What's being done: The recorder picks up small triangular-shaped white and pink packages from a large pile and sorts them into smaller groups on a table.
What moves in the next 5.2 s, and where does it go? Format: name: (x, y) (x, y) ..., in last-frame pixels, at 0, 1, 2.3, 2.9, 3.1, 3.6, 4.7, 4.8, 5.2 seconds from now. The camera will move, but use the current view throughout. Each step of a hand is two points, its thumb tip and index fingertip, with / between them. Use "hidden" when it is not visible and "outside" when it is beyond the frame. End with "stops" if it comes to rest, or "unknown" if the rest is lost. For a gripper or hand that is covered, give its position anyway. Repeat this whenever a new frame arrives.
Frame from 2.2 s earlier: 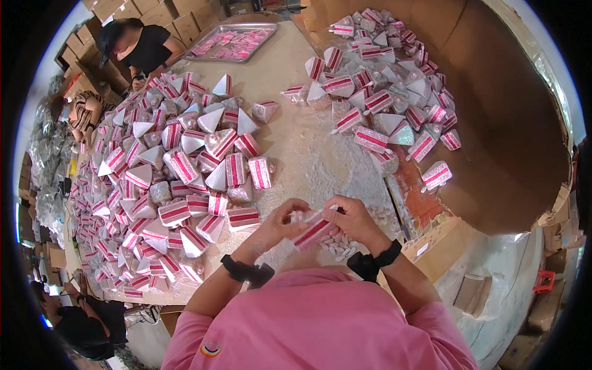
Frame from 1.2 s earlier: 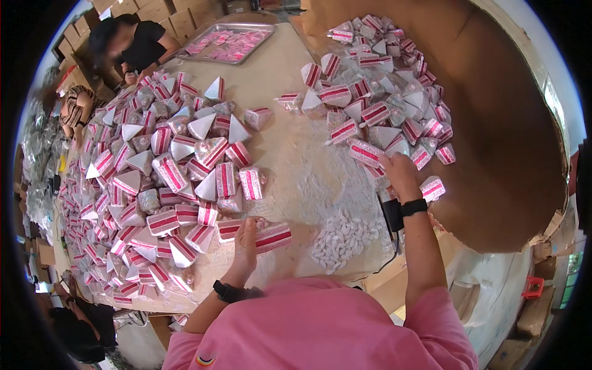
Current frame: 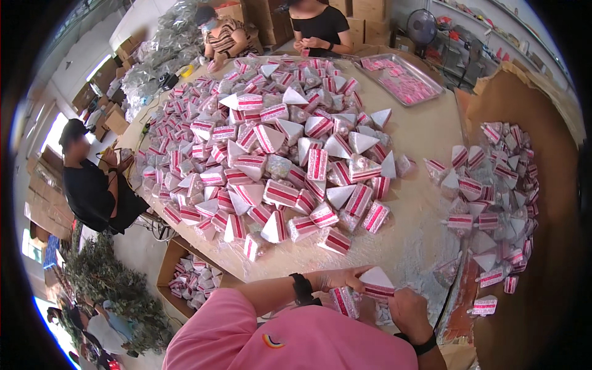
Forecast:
white and pink triangular package: (377, 283) (275, 138) (275, 138) hidden hidden hidden hidden hidden hidden
white and pink triangular package: (448, 271) (448, 271) (315, 195) hidden hidden hidden hidden hidden hidden
white and pink triangular package: (484, 306) (484, 306) (484, 306) (482, 305) (477, 303) (408, 273) (363, 278) (361, 269) (258, 111)
left hand: (366, 291)/(378, 272) (245, 145)/(254, 148) (288, 183)/(311, 188) (324, 249)/(332, 240) (339, 256)/(347, 247) (398, 297)/(409, 253) (365, 269)/(369, 265) (361, 268)/(365, 262) (240, 142)/(244, 140)
right hand: (393, 298)/(398, 301) (468, 263)/(461, 268) (406, 294)/(400, 295) (487, 308)/(487, 309) (482, 305)/(480, 310) (411, 283)/(404, 291) (384, 294)/(380, 299) (385, 294)/(381, 299) (410, 288)/(412, 281)

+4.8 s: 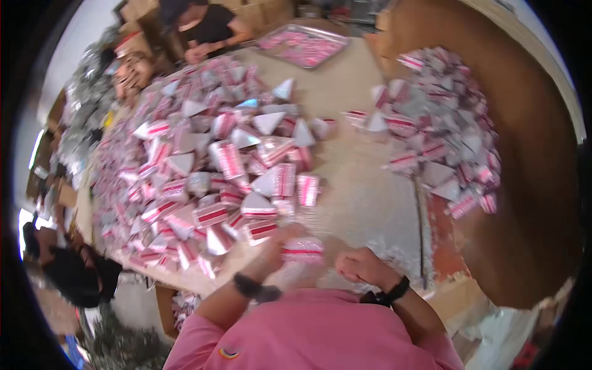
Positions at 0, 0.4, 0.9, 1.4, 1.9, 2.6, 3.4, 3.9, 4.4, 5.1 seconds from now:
white and pink triangular package: (302, 251) (160, 138) hidden hidden hidden hidden hidden hidden hidden hidden
white and pink triangular package: (448, 190) (448, 190) (442, 189) (360, 226) (331, 264) (156, 132) hidden hidden hidden hidden
white and pink triangular package: (437, 173) (437, 173) (437, 173) (437, 173) (437, 173) (437, 173) (402, 197) (334, 250) (189, 166) hidden
white and pink triangular package: (402, 162) (402, 162) (402, 162) (402, 162) (402, 162) (402, 162) (402, 162) (402, 162) (402, 162) (391, 175)
left hand: (304, 249)/(308, 240) (153, 174)/(159, 169) (275, 209)/(277, 202) (355, 232)/(354, 218) (333, 259)/(332, 246) (146, 152)/(171, 142) (306, 226)/(309, 223) (334, 250)/(326, 233) (204, 174)/(179, 159) (312, 236)/(308, 218)
right hand: (341, 265)/(340, 271) (373, 247)/(372, 239) (441, 202)/(449, 182) (356, 243)/(354, 226) (347, 257)/(351, 272) (405, 225)/(400, 228) (414, 213)/(418, 210) (350, 256)/(351, 257) (370, 240)/(372, 241) (389, 191)/(398, 172)

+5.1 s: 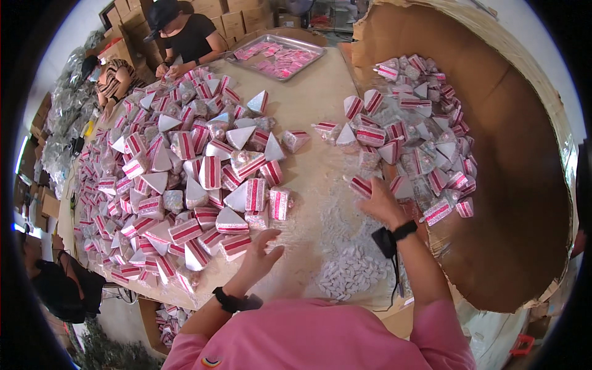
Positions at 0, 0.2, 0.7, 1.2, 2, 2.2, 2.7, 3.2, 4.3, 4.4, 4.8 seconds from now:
white and pink triangular package: (361, 187) (316, 231) (297, 253) (289, 266) (280, 289) (280, 289) (280, 289) hidden hidden hidden hidden
white and pink triangular package: (401, 187) (365, 210) (333, 223) (333, 223) (322, 244) (310, 255) (308, 272) (213, 267) hidden hidden hidden
white and pink triangular package: (438, 211) (438, 211) (438, 211) (438, 211) (438, 211) (438, 211) (438, 211) (438, 211) (428, 217) (410, 217) (320, 244)
left hand: (283, 250)/(279, 233) (295, 229)/(315, 235) (290, 245)/(284, 232) (282, 248)/(289, 249) (299, 261)/(289, 226) (294, 267)/(301, 243) (301, 286)/(312, 269) (211, 233)/(229, 232) (138, 183)/(130, 174) (165, 189)/(161, 176) (320, 235)/(318, 228)
right hand: (360, 203)/(369, 183) (318, 245)/(324, 218) (314, 257)/(319, 259) (312, 279)/(312, 283) (344, 250)/(345, 252) (335, 263)/(337, 263) (327, 281)/(336, 280) (330, 266)/(330, 263) (427, 209)/(443, 199) (410, 218)/(417, 201) (322, 256)/(328, 217)

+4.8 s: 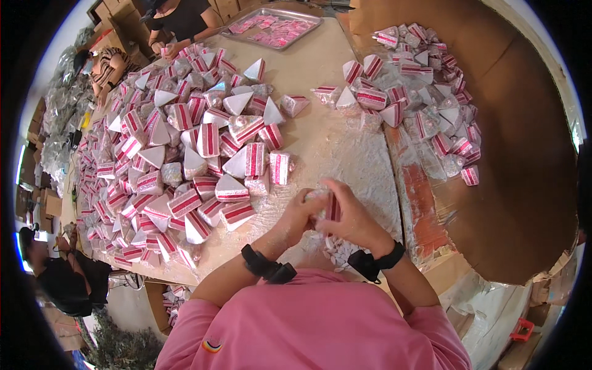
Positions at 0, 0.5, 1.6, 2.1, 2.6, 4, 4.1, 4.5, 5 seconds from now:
white and pink triangular package: (324, 205) (313, 218) hidden hidden hidden hidden hidden hidden hidden
white and pink triangular package: (370, 121) (370, 121) (370, 115) (326, 185) (317, 226) hidden hidden hidden hidden
white and pink triangular package: (392, 115) (392, 115) (392, 115) (392, 115) (392, 115) (392, 115) (392, 115) (392, 123) (330, 216)
left hand: (323, 196)/(321, 191) (305, 200)/(305, 191) (249, 190)/(255, 187) (326, 194)/(322, 184) (313, 244)/(310, 208) (260, 220)/(264, 217) (260, 223)/(263, 220) (287, 233)/(286, 228) (319, 202)/(333, 209)
right hand: (326, 219)/(331, 178) (324, 228)/(328, 235) (365, 118)/(380, 114) (332, 203)/(335, 180) (326, 210)/(332, 225) (399, 132)/(399, 119) (400, 123)/(400, 111) (405, 116)/(404, 117) (351, 218)/(356, 217)

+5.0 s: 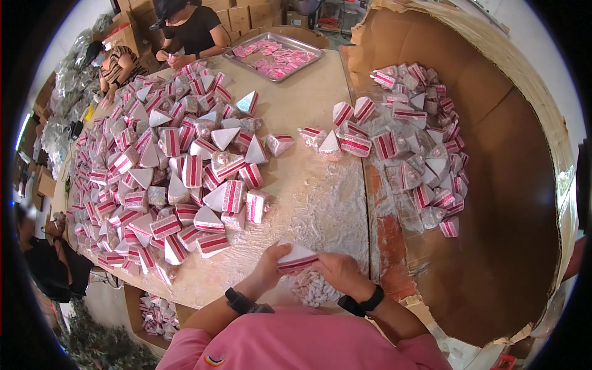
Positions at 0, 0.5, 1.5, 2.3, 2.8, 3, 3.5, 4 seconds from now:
white and pink triangular package: (297, 259) (300, 269) (293, 283) (293, 283) (293, 283) (293, 283) (243, 240) hidden
white and pink triangular package: (355, 144) (355, 144) (291, 237) (280, 289) (141, 161) (143, 154) hidden hidden
white and pink triangular package: (330, 145) (330, 145) (330, 145) (330, 145) (330, 145) (330, 145) (330, 145) (333, 168)
left hand: (287, 246)/(301, 252) (300, 270)/(298, 255) (282, 228)/(290, 229) (280, 271)/(286, 283) (160, 206)/(180, 192) (275, 282)/(267, 257) (228, 251)/(232, 232) (244, 259)/(247, 252)
right hand: (315, 265)/(321, 264) (334, 212)/(332, 216) (305, 248)/(310, 238) (300, 290)/(304, 288) (327, 257)/(327, 265) (328, 257)/(329, 265) (333, 259)/(329, 266) (343, 167)/(353, 169)

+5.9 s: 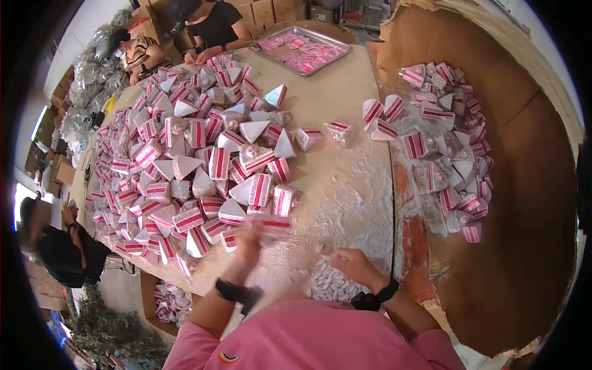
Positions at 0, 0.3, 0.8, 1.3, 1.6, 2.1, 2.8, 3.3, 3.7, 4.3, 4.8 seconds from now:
white and pink triangular package: (268, 225) (191, 175) (216, 201) (216, 201) (216, 201) (216, 201) hidden hidden hidden hidden hidden
white and pink triangular package: (339, 132) (339, 132) (339, 134) (320, 221) (317, 249) (270, 242) hidden hidden hidden hidden hidden
white and pink triangular package: (383, 131) (383, 131) (383, 131) (383, 131) (383, 131) (383, 131) (380, 132) (346, 199) (317, 244) (306, 272) (278, 263)
left hand: (253, 222)/(259, 220) (199, 185)/(180, 171) (294, 237)/(295, 229) (323, 233)/(318, 218) (314, 270)/(317, 242) (272, 246)/(276, 233) (266, 240)/(262, 229) (304, 240)/(299, 223) (317, 243)/(319, 236) (300, 247)/(314, 265) (269, 249)/(280, 251)
right hand: (333, 262)/(333, 265) (352, 234)/(353, 228) (339, 143)/(353, 130) (325, 250)/(327, 241) (337, 242)/(342, 254) (339, 245)/(334, 251) (388, 141)/(391, 126) (348, 212)/(353, 207) (347, 237)/(342, 241) (324, 283)/(334, 278) (327, 285)/(328, 281)

